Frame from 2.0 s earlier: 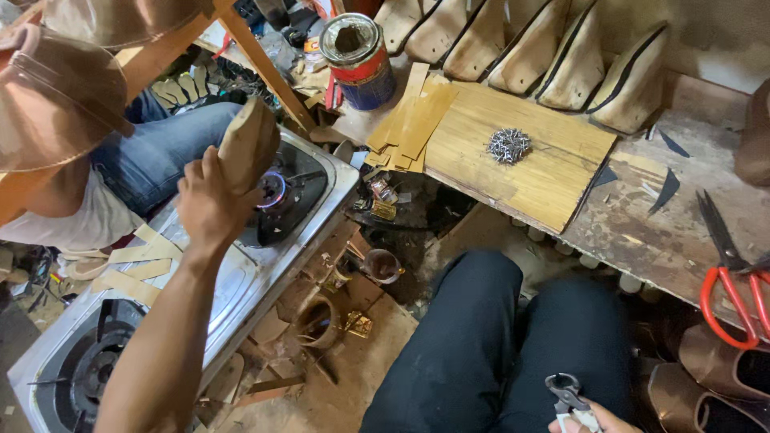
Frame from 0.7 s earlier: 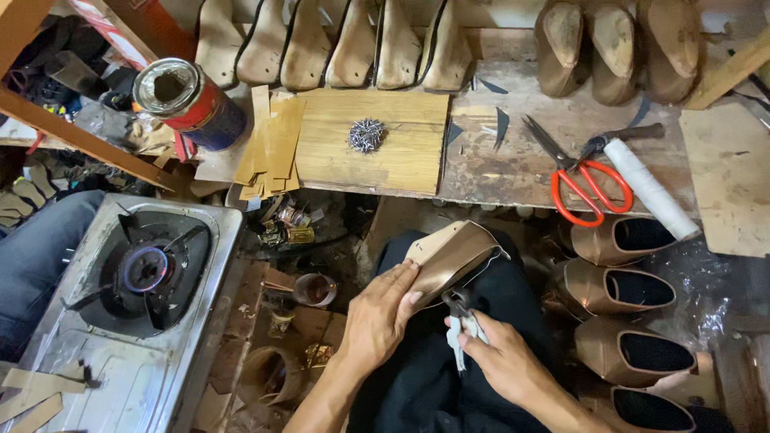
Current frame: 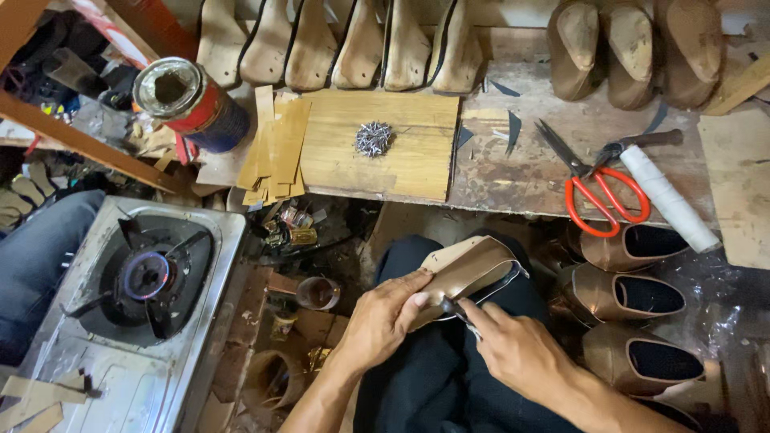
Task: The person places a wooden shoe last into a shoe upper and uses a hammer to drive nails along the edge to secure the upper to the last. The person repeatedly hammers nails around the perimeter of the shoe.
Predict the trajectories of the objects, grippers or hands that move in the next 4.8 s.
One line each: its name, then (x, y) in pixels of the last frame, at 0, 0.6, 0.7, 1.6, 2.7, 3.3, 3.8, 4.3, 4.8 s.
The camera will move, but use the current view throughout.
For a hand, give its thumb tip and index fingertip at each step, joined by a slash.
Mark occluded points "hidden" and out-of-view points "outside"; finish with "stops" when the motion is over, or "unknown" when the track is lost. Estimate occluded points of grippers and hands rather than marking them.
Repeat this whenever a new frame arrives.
brown shoe upper on wooden last: (457, 277) (461, 271) (462, 271) (467, 267) (476, 269) (477, 270) (458, 275) stops
pliers with white-wrapped handles: (467, 318) (470, 312) (485, 302) (506, 294) (522, 291) (507, 288) (503, 294) (513, 329) (465, 320)
left hand: (419, 297)/(426, 274) (446, 288)/(452, 261) (446, 290)/(454, 259) (466, 284)/(468, 244) (467, 278)/(476, 238) (466, 279)/(469, 237) (438, 278)/(441, 253) (431, 311)/(421, 258) (431, 319)/(423, 262)
right hand: (479, 342)/(462, 297) (483, 329)/(470, 293) (492, 331)/(472, 291) (514, 315)/(507, 279) (524, 315)/(521, 289) (517, 308)/(525, 306) (510, 315)/(519, 313) (493, 319)/(498, 311) (480, 346)/(468, 310)

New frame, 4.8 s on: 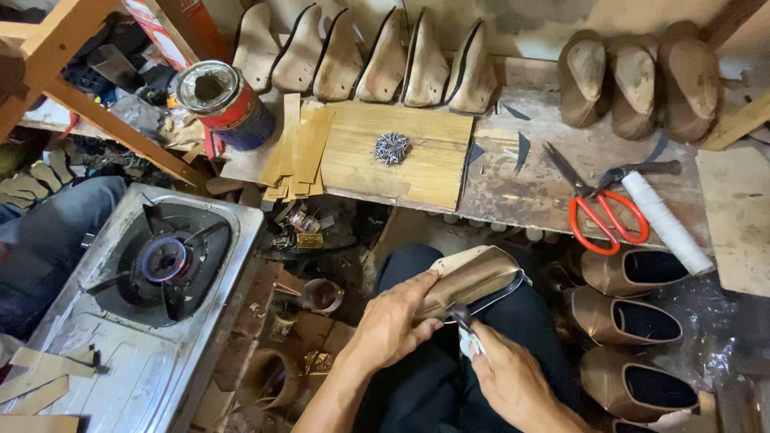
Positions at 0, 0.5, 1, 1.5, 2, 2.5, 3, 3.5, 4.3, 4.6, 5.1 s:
pliers with white-wrapped handles: (467, 332) (462, 331) (462, 333) (469, 334) (498, 343) (462, 316) (491, 347) (468, 327) (492, 369) (468, 339) (474, 336)
left hand: (435, 326)/(431, 271) (431, 331)/(434, 274) (424, 317)/(432, 273) (438, 295)/(437, 272) (431, 318)/(436, 265) (428, 317)/(434, 264) (429, 320)/(435, 263) (427, 313)/(438, 264) (430, 317)/(424, 275) (428, 313)/(434, 274) (432, 323)/(447, 283)
right hand: (480, 358)/(470, 322) (485, 362)/(463, 315) (473, 347)/(461, 308) (483, 357)/(472, 319) (477, 335)/(483, 319) (462, 331)/(476, 331) (470, 337)/(474, 324) (462, 339)/(474, 337) (489, 375)/(484, 379) (471, 354)/(466, 332) (480, 353)/(482, 325)

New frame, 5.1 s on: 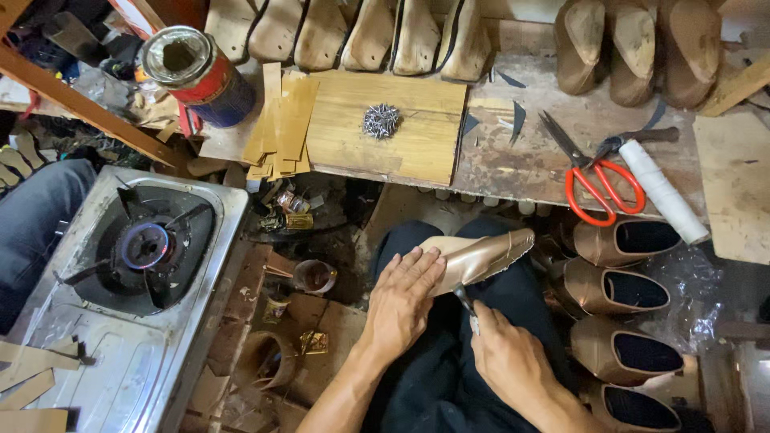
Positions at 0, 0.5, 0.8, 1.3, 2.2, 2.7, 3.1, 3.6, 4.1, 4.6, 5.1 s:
brown shoe upper on wooden last: (467, 261) (469, 257) (473, 257) (475, 254) (470, 258) (455, 255) (457, 253) (464, 264) (459, 263) (447, 260) (438, 306)
pliers with white-wrapped handles: (469, 310) (482, 321) (501, 294) (496, 287) (503, 277) (503, 264) (481, 296) (541, 295) (535, 277) (539, 227) (424, 114)
left hand: (427, 300)/(441, 258) (447, 281)/(457, 246) (444, 288)/(457, 246) (464, 274)/(464, 239) (455, 273)/(460, 223) (399, 274)/(396, 245) (393, 266)/(400, 243) (406, 291)/(411, 260) (403, 291)/(409, 261) (382, 269)/(391, 247) (383, 322)/(395, 297)
right hand: (476, 327)/(477, 299) (478, 319)/(467, 314) (503, 311)/(490, 280) (514, 313)/(512, 282) (504, 297)/(513, 292) (502, 273)/(515, 279) (466, 297)/(465, 283) (542, 300)/(538, 308) (544, 294)/(531, 257) (538, 241)/(531, 207) (439, 134)/(431, 99)

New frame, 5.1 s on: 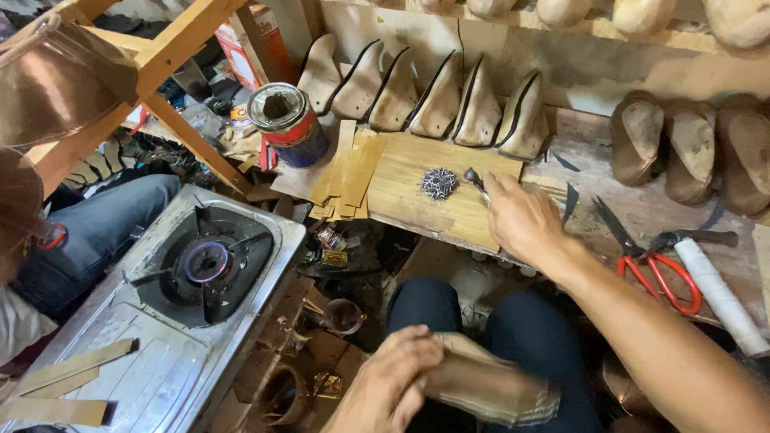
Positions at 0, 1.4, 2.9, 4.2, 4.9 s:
brown shoe upper on wooden last: (479, 380) (190, 267) outside outside outside
pliers with white-wrapped handles: (481, 188) (485, 323) (543, 413) (542, 425) (537, 431)
left hand: (421, 386)/(436, 362) (222, 312)/(161, 262) (510, 410)/(504, 345) (519, 404)/(528, 360) (522, 395)/(525, 371)
right hand: (493, 208)/(490, 176) (491, 338)/(485, 305) (541, 429)/(538, 419) outside/(544, 390) outside/(543, 397)

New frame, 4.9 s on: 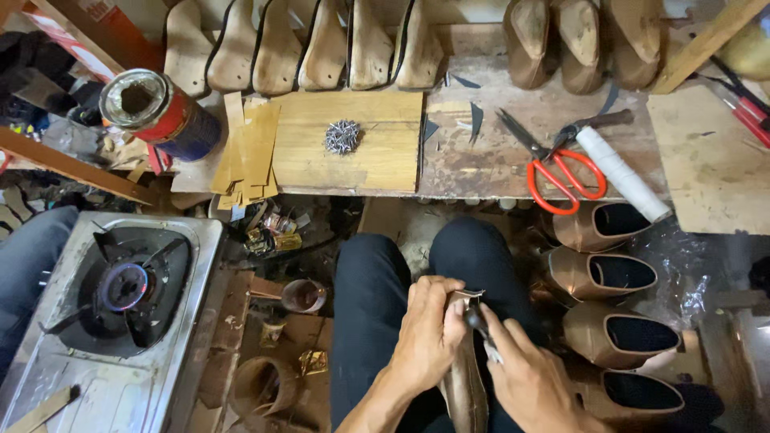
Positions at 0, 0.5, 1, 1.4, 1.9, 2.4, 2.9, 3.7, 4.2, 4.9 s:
brown shoe upper on wooden last: (463, 370) (462, 379) (465, 379) (465, 380) (461, 377) (452, 364) (456, 357) (435, 354) (400, 304) (394, 304)
pliers with white-wrapped handles: (485, 334) (481, 338) (483, 345) (501, 339) (498, 345) (543, 369) (507, 356) (457, 338) (448, 322) (415, 325)
left hand: (458, 307)/(458, 284) (458, 309)/(459, 294) (462, 309)/(462, 298) (466, 314)/(466, 301) (456, 321)/(457, 312) (421, 284)/(444, 296) (432, 282)/(453, 296) (398, 277)/(419, 285) (390, 307)/(385, 277) (382, 312)/(378, 282)
right hand: (492, 357)/(485, 303) (486, 356)/(484, 307) (488, 367)/(487, 314) (504, 365)/(496, 329) (495, 368)/(496, 360) (502, 361)/(510, 336) (492, 371)/(504, 360) (459, 349)/(471, 333) (448, 334)/(432, 316) (432, 344)/(416, 295)

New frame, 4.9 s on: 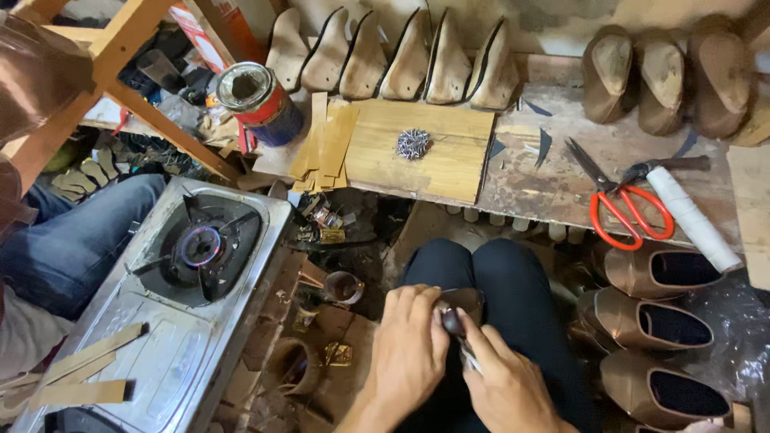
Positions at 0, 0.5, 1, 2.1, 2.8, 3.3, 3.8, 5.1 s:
brown shoe upper on wooden last: (450, 313) (456, 322) (457, 299) (486, 284) (485, 286) (488, 286) (485, 288) (503, 293)
pliers with white-wrapped handles: (461, 339) (467, 357) (510, 417) hidden hidden hidden hidden hidden
hammer with white-wrapped handle: (686, 210) (686, 210) (686, 210) (682, 193) (502, 349) (481, 312) (552, 349) (703, 342)
left hand: (437, 317)/(437, 289) (444, 330)/(447, 307) (393, 297)/(404, 279) (450, 315)/(443, 279) (449, 317)/(432, 269) (452, 320)/(434, 271) (452, 322)/(436, 271) (470, 300)/(482, 259)
right hand: (474, 362)/(467, 310) (466, 384)/(462, 328) (530, 428)/(504, 390) (693, 222)/(716, 189) (503, 362)/(503, 330) (493, 345)/(492, 311) (520, 380)/(522, 332) (657, 364)/(649, 352)

